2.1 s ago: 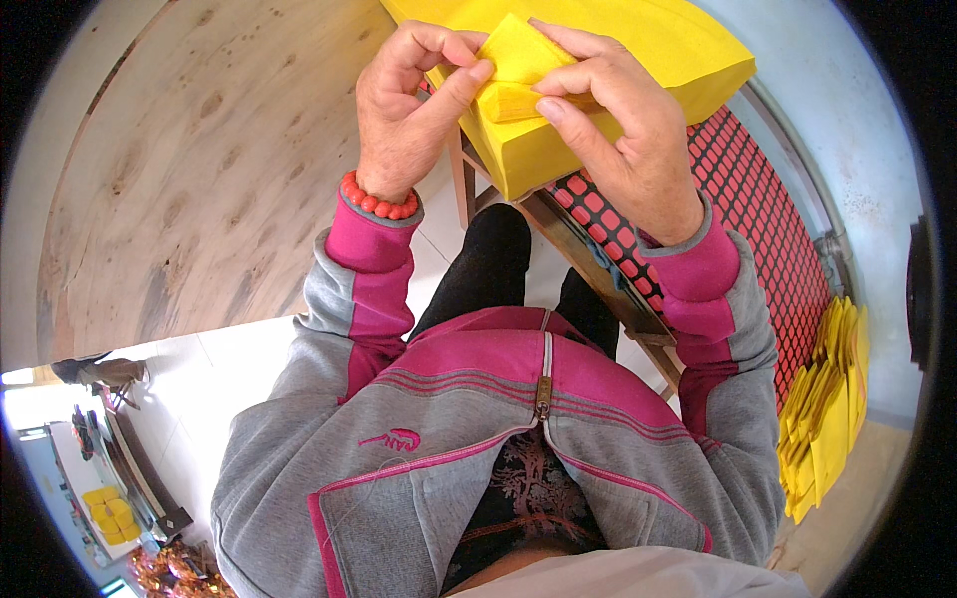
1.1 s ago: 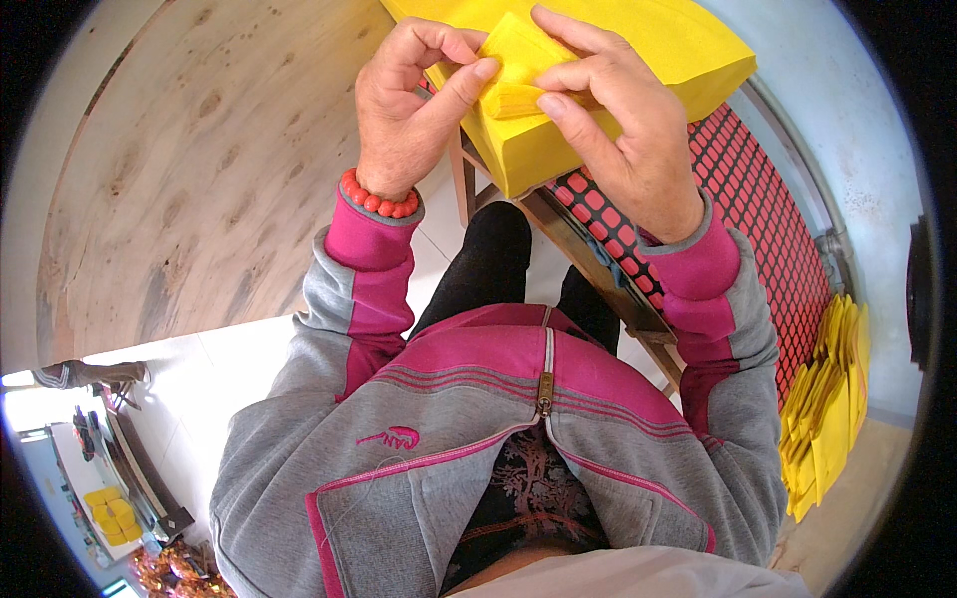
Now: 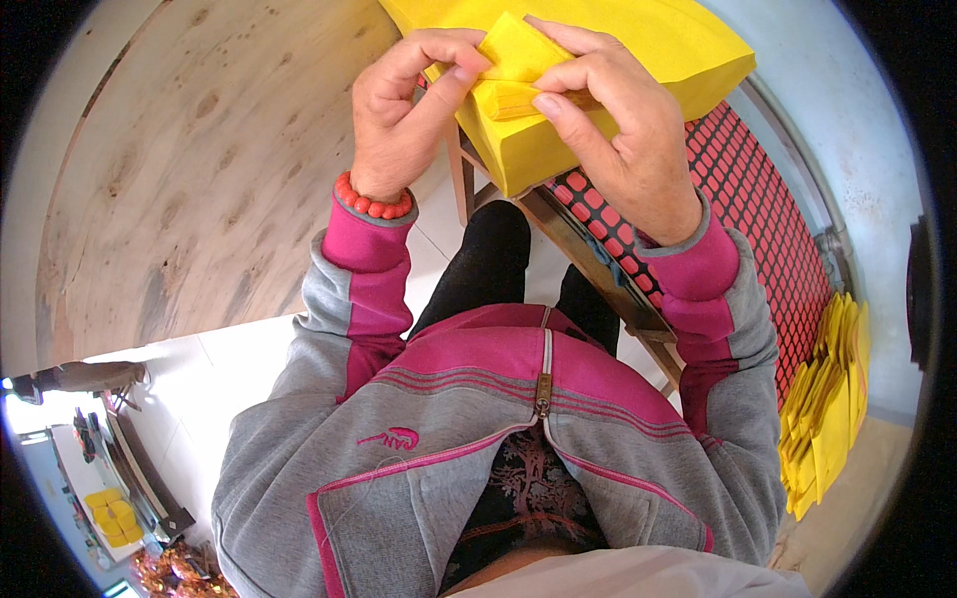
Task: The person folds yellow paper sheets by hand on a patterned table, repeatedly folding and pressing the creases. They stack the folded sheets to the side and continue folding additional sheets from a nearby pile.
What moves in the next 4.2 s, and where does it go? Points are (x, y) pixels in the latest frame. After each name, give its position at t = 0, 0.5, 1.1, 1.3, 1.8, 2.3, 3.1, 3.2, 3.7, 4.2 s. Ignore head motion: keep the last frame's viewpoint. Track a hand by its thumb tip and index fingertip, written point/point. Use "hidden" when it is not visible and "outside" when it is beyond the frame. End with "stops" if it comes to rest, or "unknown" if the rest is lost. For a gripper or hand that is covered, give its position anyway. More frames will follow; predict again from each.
bunch of yellow paper sheets: (523, 63) (523, 63) (498, 108) (491, 113) (557, 76) (558, 51) (530, 54) (532, 54) (525, 63) (521, 63)
left hand: (471, 73)/(479, 63) (470, 91)/(487, 76) (473, 85)/(493, 80) (483, 82)/(497, 76) (464, 81)/(497, 73) (456, 85)/(506, 80) (496, 81)/(489, 69) (494, 69)/(485, 58) (472, 92)/(489, 77) (482, 71)/(481, 58)
right hand: (548, 103)/(553, 83) (550, 97)/(553, 83) (559, 303)/(559, 286) (553, 282)/(553, 270) (614, 248)/(627, 230) (614, 200)/(617, 180) (563, 94)/(577, 73) (564, 109)/(565, 84) (557, 101)/(562, 86) (550, 110)/(562, 86)

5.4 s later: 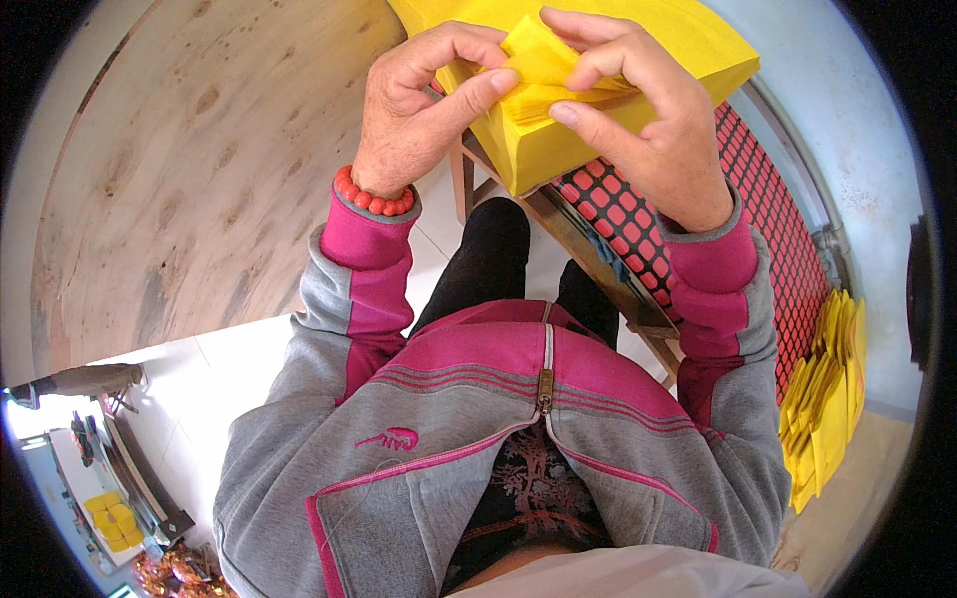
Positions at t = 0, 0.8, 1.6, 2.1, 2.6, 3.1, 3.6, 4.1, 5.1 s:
bunch of yellow paper sheets: (540, 61) (536, 62) (550, 60) (504, 108) (514, 86) (577, 53) (545, 58) stops
left hand: (505, 80)/(502, 74) (504, 85)/(503, 72) (480, 63)/(485, 49) (492, 80)/(513, 77) (482, 73)/(505, 70) (480, 75)/(524, 78) (473, 82)/(516, 79) (501, 78)/(505, 71) (493, 80)/(503, 70)
right hand: (569, 105)/(578, 76) (572, 106)/(570, 86) (595, 101)/(604, 74) (566, 279)/(570, 270) (610, 237)/(625, 221) (587, 261)/(593, 252) (565, 104)/(560, 85) (572, 95)/(578, 82) (565, 101)/(583, 80)

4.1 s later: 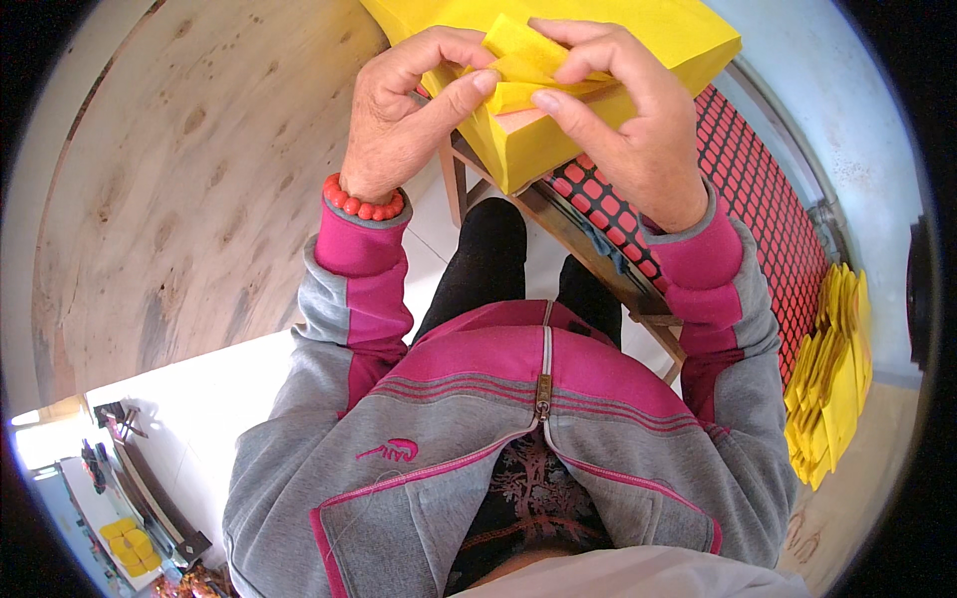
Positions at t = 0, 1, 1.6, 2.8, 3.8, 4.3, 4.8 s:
left hand: (484, 78)/(487, 70) (476, 80)/(486, 69) (480, 74)/(484, 64) (464, 69)/(468, 55) (482, 86)/(486, 73) (475, 75)/(485, 71) (487, 81)/(488, 72)

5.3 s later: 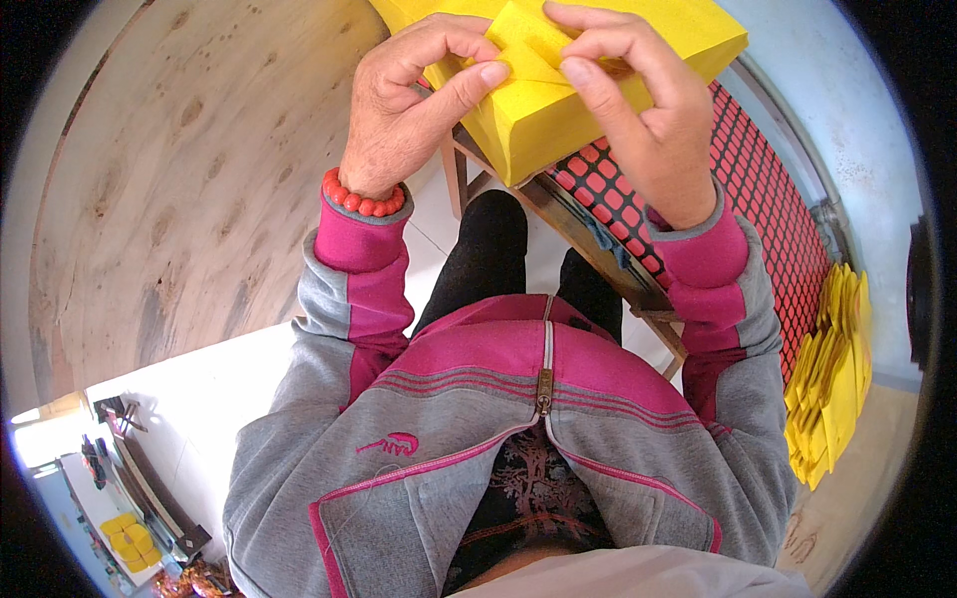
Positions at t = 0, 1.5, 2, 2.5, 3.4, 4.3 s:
bunch of yellow paper sheets: (531, 43) (568, 36) (532, 46) (527, 49) stops
left hand: (488, 74)/(487, 63) (470, 63)/(504, 66) (470, 74)/(505, 68) (488, 72)/(492, 65) (481, 73)/(497, 60) (459, 72)/(479, 57)
right hand: (577, 65)/(583, 53) (609, 268)/(615, 251) (558, 94)/(551, 71) (558, 85)/(565, 70) stops

